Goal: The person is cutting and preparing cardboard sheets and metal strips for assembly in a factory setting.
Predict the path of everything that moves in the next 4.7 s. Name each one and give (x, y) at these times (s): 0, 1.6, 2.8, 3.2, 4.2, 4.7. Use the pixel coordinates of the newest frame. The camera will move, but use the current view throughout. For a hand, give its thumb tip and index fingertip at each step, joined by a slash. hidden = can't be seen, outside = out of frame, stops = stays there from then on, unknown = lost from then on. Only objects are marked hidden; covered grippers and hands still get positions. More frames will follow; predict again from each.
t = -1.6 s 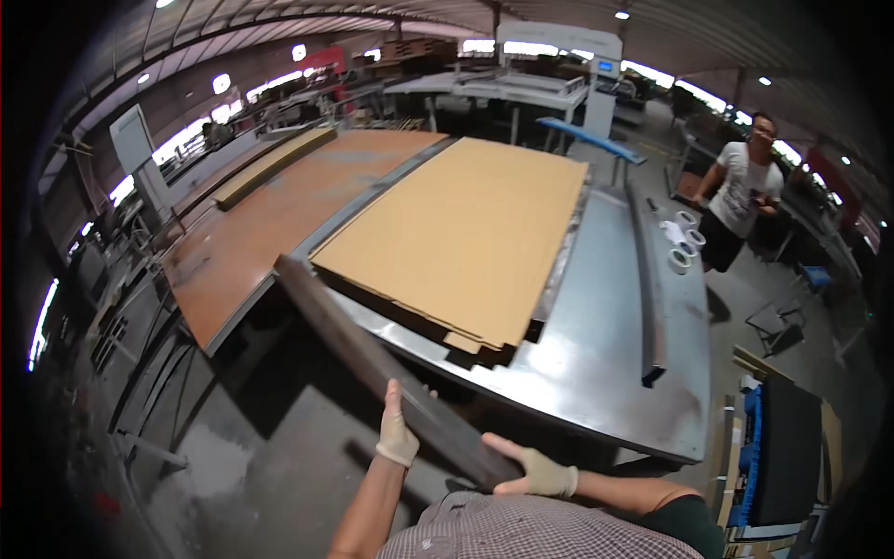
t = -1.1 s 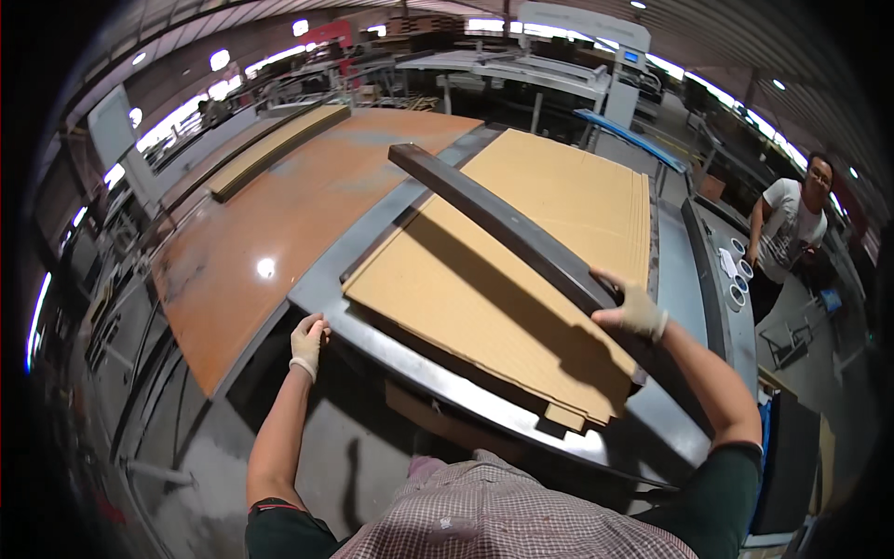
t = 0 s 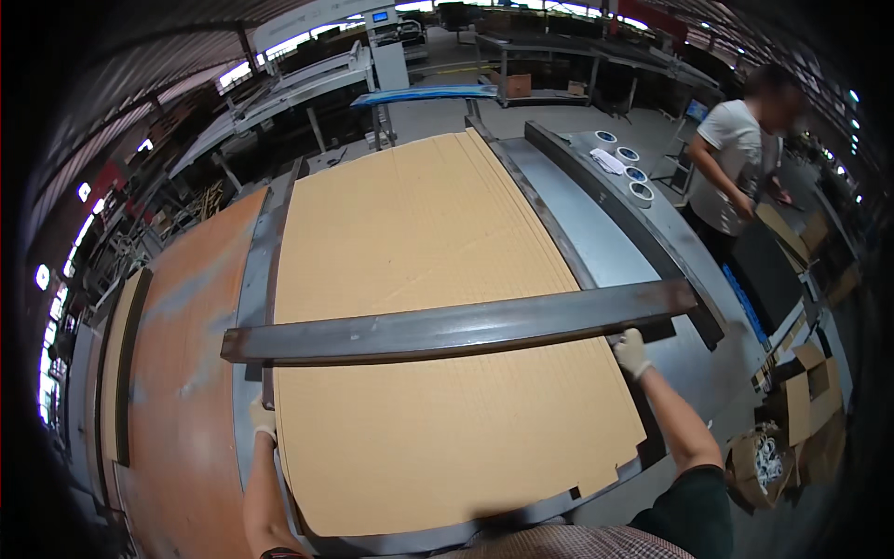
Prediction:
long rusty square metal tube: (461, 328) (532, 412) (538, 495) (530, 464) (538, 436) (492, 436)
stack of cardboard sheets: (433, 300) (476, 359) (468, 366) (465, 352) (474, 321) (444, 323)
mottled steel square tube: (548, 217) (613, 289) stops
dark steel square tube: (270, 370) (319, 300) stops
left hand: (281, 403)/(275, 393) (218, 446)/(197, 421) (244, 503)/(255, 488) (246, 475)/(255, 463) (242, 446)/(247, 439) (240, 449)/(241, 452)
right hand: (614, 340)/(615, 338) (742, 311)/(733, 318) (741, 379)/(725, 375) (740, 357)/(726, 356) (736, 337)/(731, 338) (709, 313)/(705, 311)

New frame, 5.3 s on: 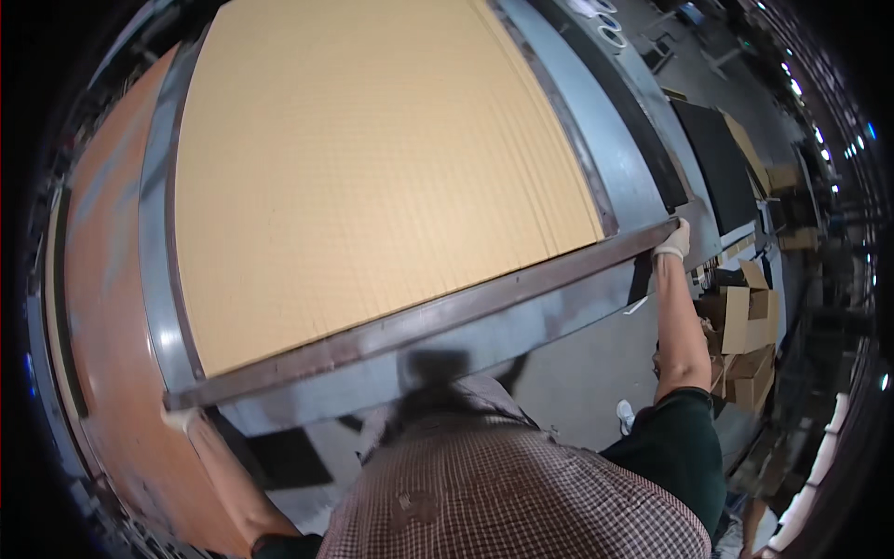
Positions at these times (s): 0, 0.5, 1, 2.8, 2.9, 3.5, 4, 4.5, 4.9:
long rusty square metal tube: (440, 316) (434, 327) (425, 350) (449, 376) (451, 373) (573, 433) (633, 369) (656, 288) (552, 159)
stack of cardboard sheets: (370, 168) (382, 181) (368, 137) (376, 228) (377, 223) (376, 117) stops
mottled steel square tube: (559, 112) (559, 112) (533, 54) (587, 151) stops
dark steel square tube: (172, 210) (172, 210) (177, 170) (163, 241) stops
left hand: (163, 397)/(165, 387) (177, 385)/(178, 373) (201, 237)/(202, 232) (180, 427)/(184, 418) (181, 420)/(184, 412) (173, 445)/(168, 427) (520, 128)/(514, 114) (616, 180)/(571, 147) (587, 147)/(554, 137)
right hand: (683, 214)/(672, 219) (694, 223)/(683, 222) (573, 114)/(563, 112) (689, 256)/(676, 266) (689, 258)/(678, 269) (708, 354)/(700, 347) (684, 476)/(675, 466) (679, 449)/(673, 445) (706, 360)/(701, 355)

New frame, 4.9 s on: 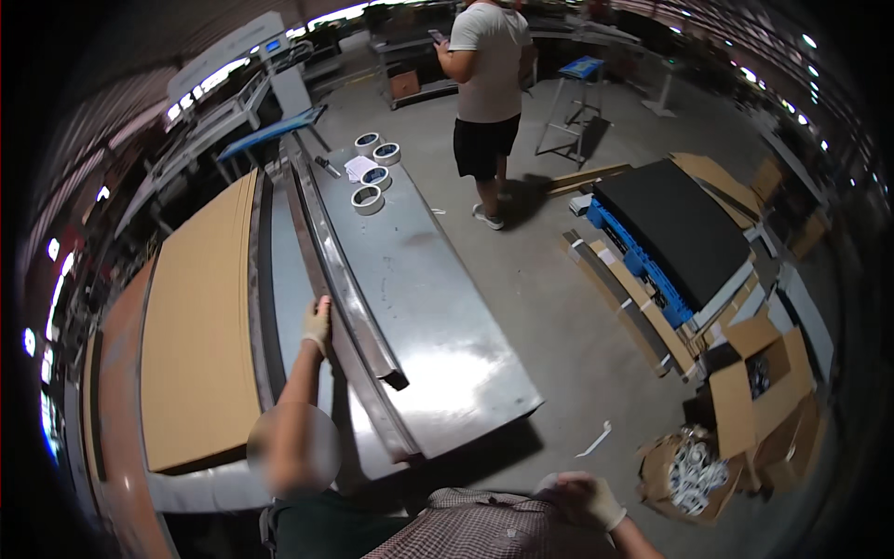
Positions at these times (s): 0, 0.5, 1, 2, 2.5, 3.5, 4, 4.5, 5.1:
long rusty square metal tube: (330, 314) (298, 202) stops
bunch of white paper labels: (359, 168) (359, 168) (348, 202) (347, 135) (302, 127) (264, 158) (262, 159) (286, 177) (294, 181)
left hand: (332, 297)/(324, 297) (389, 210)/(376, 205) (359, 198)/(339, 211) (358, 142)/(338, 149) (300, 140)/(297, 140) (266, 169)/(266, 179) (257, 162)/(261, 186) (285, 181)/(288, 196) (296, 184)/(297, 197)
right hand: (568, 488)/(560, 483) (682, 343)/(686, 349) (642, 235)/(643, 242) (359, 120)/(344, 127) (309, 125)/(284, 140) (253, 170)/(250, 170) (289, 183)/(290, 184) (323, 159)/(324, 157) (187, 215)/(189, 223)

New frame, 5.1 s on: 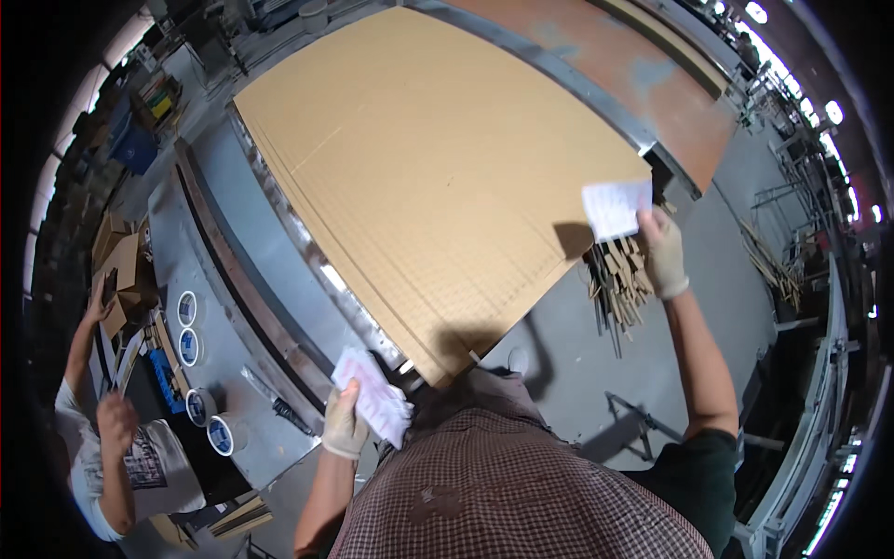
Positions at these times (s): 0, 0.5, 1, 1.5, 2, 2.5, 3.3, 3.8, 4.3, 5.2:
bunch of white paper labels: (373, 395) (340, 360) (348, 352) (353, 387) (433, 401) (458, 395) (475, 385) (496, 383) (507, 372) (550, 345)
white label with red print: (616, 210) (579, 127) (597, 108) (569, 66) (392, 301) stops
white label with red print: hidden hidden hidden hidden hidden hidden hidden (475, 294) (465, 250) (465, 250)
left hand: (355, 383)/(360, 363) (316, 362)/(328, 340) (326, 354)/(325, 336) (330, 383)/(316, 362) (408, 384)/(412, 373) (440, 373)/(439, 360) (468, 364)/(462, 361) (489, 356)/(480, 347) (505, 340)/(496, 338) (549, 320)/(535, 314)
right hand: (640, 212)/(629, 212) (599, 120)/(596, 122) (609, 112)/(602, 117) (585, 72)/(563, 74) (388, 288)/(367, 266) (437, 355)/(393, 334) (428, 270)/(402, 244) (480, 273)/(469, 255) (499, 319)/(483, 310) (538, 210)/(520, 197)

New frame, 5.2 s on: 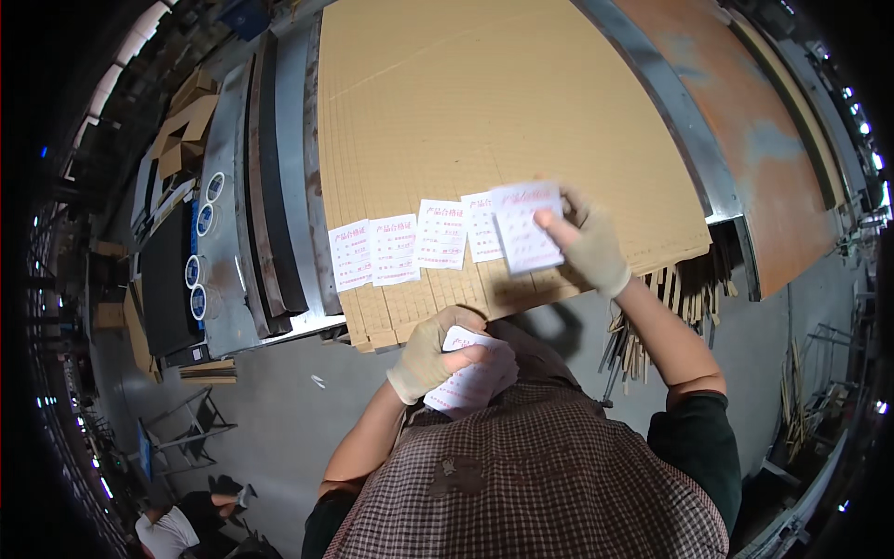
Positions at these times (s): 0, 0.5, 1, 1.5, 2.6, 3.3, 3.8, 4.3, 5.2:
bunch of white paper labels: (475, 370) (500, 360) (517, 354) (576, 360) (631, 342) (630, 317) (642, 333) (708, 344) (817, 378)
white label with red print: (529, 226) (540, 200) (540, 200) (540, 200) (540, 200) (540, 200) (540, 200) hidden hidden
white label with red print: hidden hidden (576, 199) (550, 200) (550, 200) (550, 200) (550, 200) hidden hidden
white label with red print: hidden hidden hidden (594, 215) (580, 196) (580, 196) (580, 196) hidden hidden
white label with red print: hidden hidden hidden hidden (563, 289) (601, 192) (601, 192) hidden hidden
white label with red print: hidden hidden hidden hidden hidden hidden (700, 185) (718, 201) hidden
left hand: (485, 346)/(481, 331) (506, 322)/(498, 328) (526, 326)/(522, 324) (593, 337)/(581, 322) (633, 303)/(624, 296) (635, 291)/(630, 286) (649, 325)/(637, 290) (718, 341)/(723, 320) (828, 371)/(827, 368)
right hand: (535, 227)/(529, 203) (527, 318)/(517, 293) (596, 194)/(602, 157) (637, 211)/(625, 184) (645, 300)/(639, 276) (656, 262)/(653, 237) (690, 163)/(693, 141) (711, 348)/(703, 327) (815, 382)/(812, 371)

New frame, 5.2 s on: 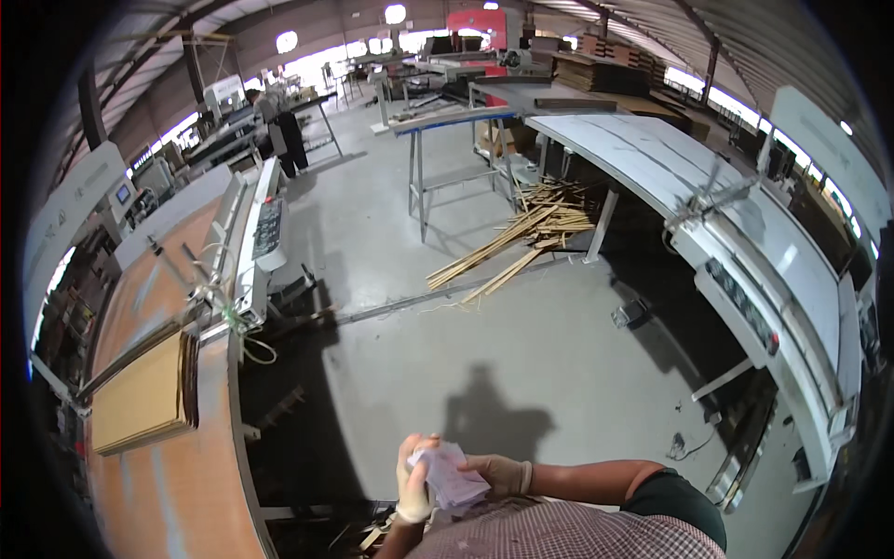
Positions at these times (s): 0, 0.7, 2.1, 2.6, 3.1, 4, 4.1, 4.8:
bunch of white paper labels: (450, 477) (344, 214) (397, 93) (461, 80) (479, 94) (373, 106) (369, 106) (278, 135)
left hand: (426, 462)/(423, 438) (329, 195)/(332, 196) (396, 91)/(400, 93) (462, 78)/(465, 80) (481, 91)/(484, 94) (373, 103)/(371, 108) (369, 103)/(365, 108) (272, 131)/(268, 137)
right hand: (459, 466)/(440, 464) (348, 213)/(338, 227) (405, 104)/(410, 104) (469, 86)/(475, 83) (474, 92)/(483, 90) (370, 106)/(369, 112) (366, 106)/(366, 112) (275, 138)/(277, 141)

